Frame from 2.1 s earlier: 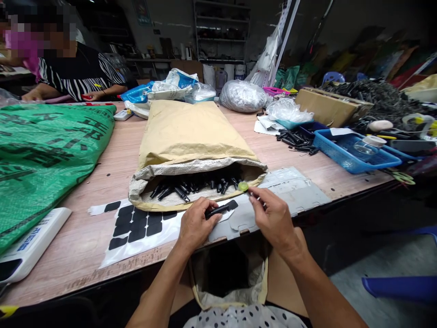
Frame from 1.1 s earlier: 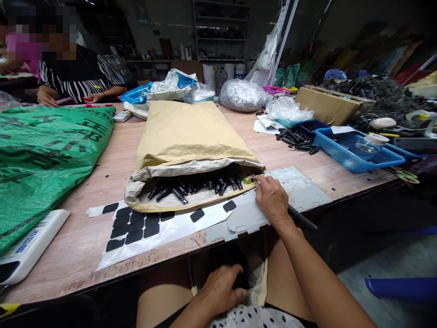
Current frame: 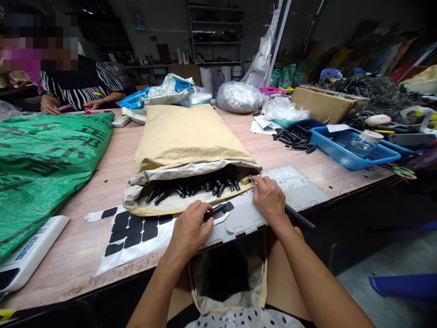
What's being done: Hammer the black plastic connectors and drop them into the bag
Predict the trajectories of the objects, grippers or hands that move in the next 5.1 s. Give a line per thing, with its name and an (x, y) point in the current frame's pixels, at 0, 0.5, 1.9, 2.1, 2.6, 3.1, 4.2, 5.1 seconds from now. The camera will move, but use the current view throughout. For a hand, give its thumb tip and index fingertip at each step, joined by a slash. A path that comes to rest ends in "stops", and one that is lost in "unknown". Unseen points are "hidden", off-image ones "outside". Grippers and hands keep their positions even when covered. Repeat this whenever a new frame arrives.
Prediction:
small hammer with yellow-green tip: (247, 180) (248, 177) (247, 180) (246, 181) (247, 181) (247, 180) (247, 181) (222, 203)
black plastic connector: (214, 211) (217, 213) (217, 213) (225, 223) hidden hidden hidden hidden
left hand: (209, 218)/(213, 212) (217, 215)/(217, 211) (219, 215)/(217, 211) (230, 230)/(229, 225) (245, 280)/(245, 271) (157, 189)/(155, 192) (216, 214)/(215, 208) (214, 214)/(217, 209)
right hand: (257, 185)/(252, 179) (258, 184)/(254, 178) (257, 184)/(252, 179) (256, 186)/(252, 180) (256, 186)/(252, 180) (255, 186)/(252, 180) (256, 186)/(252, 180) (231, 215)/(221, 205)

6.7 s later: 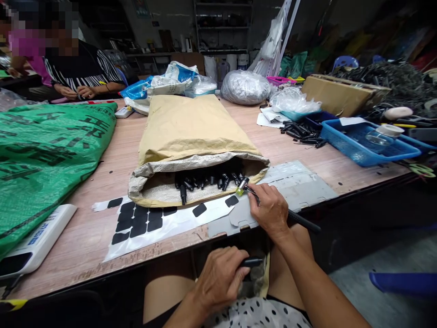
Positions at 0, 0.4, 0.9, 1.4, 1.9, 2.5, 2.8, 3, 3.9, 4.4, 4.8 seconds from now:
small hammer with yellow-green tip: (242, 187) (243, 187) (243, 187) (244, 185) (230, 195) (230, 200) (240, 193) stops
black plastic connector: (183, 193) (183, 193) (181, 191) (220, 206) (218, 207) (216, 208) (220, 206) (221, 205) (243, 266) hidden hidden
left hand: (244, 267)/(249, 259) (231, 240)/(231, 239) (184, 194)/(180, 197) (221, 208)/(221, 205) (221, 209)/(220, 206) (220, 209)/(220, 205) (220, 210)/(220, 204) (220, 208)/(220, 205) (244, 273)/(247, 268) (186, 186)/(185, 185) (176, 184)/(171, 185)
right hand: (252, 193)/(249, 185) (251, 193)/(249, 186) (252, 193)/(249, 186) (253, 192)/(251, 185) (238, 207)/(229, 197) (240, 207)/(232, 198) (252, 198)/(245, 191) (253, 198)/(246, 193) stops

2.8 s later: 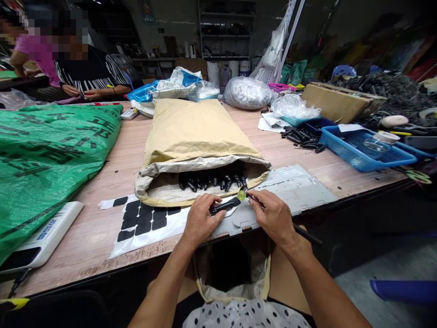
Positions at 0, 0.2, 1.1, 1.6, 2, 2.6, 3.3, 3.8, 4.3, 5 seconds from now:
small hammer with yellow-green tip: (242, 194) (243, 196) (243, 196) (243, 195) (243, 195) (243, 195) (229, 196) (230, 199) (252, 183) (253, 182)
black plastic connector: (223, 207) (223, 206) (244, 266) hidden hidden hidden hidden hidden hidden hidden
black plastic connector: hidden hidden hidden hidden (173, 185) (221, 206) (220, 207) (220, 207) (223, 207) (250, 246)
left hand: (223, 210)/(223, 204) (223, 209)/(223, 205) (246, 273)/(249, 269) (191, 186)/(189, 185) (180, 184)/(175, 185) (221, 208)/(222, 204) (222, 209)/(220, 208) (222, 209)/(222, 205) (219, 211)/(221, 206) (243, 252)/(247, 246)
right hand: (254, 200)/(247, 192) (254, 199)/(248, 194) (253, 200)/(248, 196) (253, 200)/(249, 196) (253, 200)/(249, 196) (253, 200)/(249, 196) (237, 208)/(227, 197) (241, 207)/(230, 197) (261, 188)/(256, 182) (261, 188)/(260, 182)

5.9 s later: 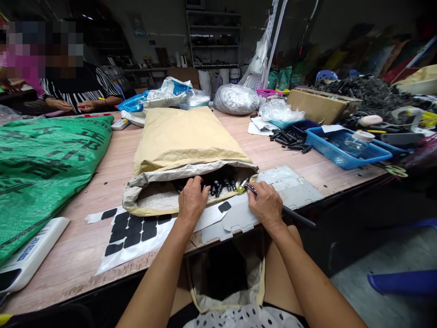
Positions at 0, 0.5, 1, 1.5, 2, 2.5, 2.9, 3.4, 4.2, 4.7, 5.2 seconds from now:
small hammer with yellow-green tip: (243, 186) (243, 186) (244, 183) (212, 207) (223, 200) (232, 201) (231, 201) (232, 201) (231, 200) (232, 201) (211, 202)
black plastic connector: (203, 185) (212, 213) (211, 213) (203, 214) (210, 212) (210, 212) (220, 229) hidden hidden hidden hidden
black plastic connector: hidden hidden hidden hidden hidden hidden hidden hidden (172, 193) (208, 214) (204, 214)
left hand: (207, 186)/(204, 183) (207, 217)/(208, 214) (212, 216)/(212, 211) (211, 214)/(214, 210) (211, 214)/(212, 209) (207, 217)/(210, 211) (219, 236)/(222, 230) (234, 286)/(237, 280) (179, 197)/(175, 193) (209, 217)/(210, 212) (209, 216)/(208, 215)
right hand: (251, 191)/(249, 186) (251, 191)/(249, 186) (249, 192)/(242, 185) (223, 213)/(213, 206) (232, 207)/(224, 200) (241, 204)/(237, 200) (240, 205)/(237, 200) (241, 205)/(238, 200) (241, 204)/(237, 199) (242, 203)/(237, 199) (219, 212)/(210, 204)

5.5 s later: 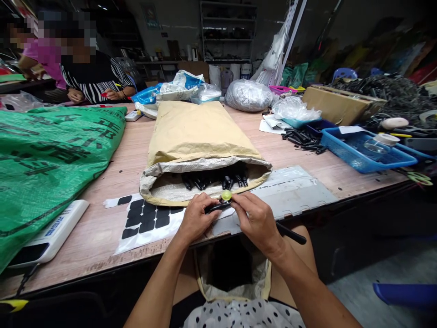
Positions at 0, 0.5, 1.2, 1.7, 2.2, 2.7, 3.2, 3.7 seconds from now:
small hammer with yellow-green tip: (227, 196) (240, 193) (244, 196) (243, 197) (243, 196) (243, 196) (243, 196) (228, 196)
black plastic connector: hidden hidden hidden hidden hidden (183, 184) (219, 206) (217, 206)
left hand: (219, 210)/(221, 207) (219, 211)/(221, 207) (221, 211)/(222, 208) (239, 283)/(242, 276) (192, 182)/(189, 188) (189, 190)/(184, 190) (219, 209)/(218, 206) (219, 209)/(219, 205)
right hand: (235, 205)/(227, 198) (250, 198)/(242, 192) (252, 200)/(249, 196) (252, 200)/(250, 196) (253, 200)/(250, 196) (252, 200)/(249, 196) (253, 198)/(249, 195) (237, 204)/(229, 196)

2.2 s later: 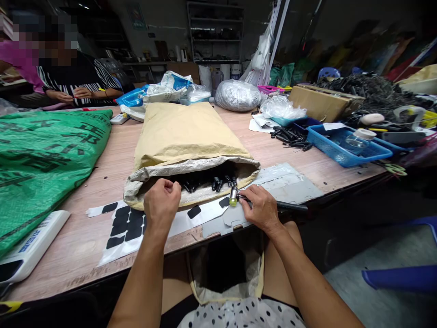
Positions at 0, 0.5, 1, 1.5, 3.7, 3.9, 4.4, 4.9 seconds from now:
small hammer with yellow-green tip: (234, 196) (233, 196) (234, 197) (217, 198) (236, 200) stops
black plastic connector: hidden (172, 188) (210, 208) (207, 208) hidden hidden hidden hidden
left hand: (181, 185)/(178, 191) (178, 193)/(173, 194) (210, 211)/(208, 207) (210, 211)/(210, 207) (224, 284)/(227, 264) (235, 272)/(237, 275) (187, 187)/(180, 191) (211, 207)/(210, 202)
right hand: (243, 200)/(240, 196) (243, 199)/(240, 196) (243, 198)/(239, 195) (226, 204)/(217, 197) (244, 202)/(241, 197) stops

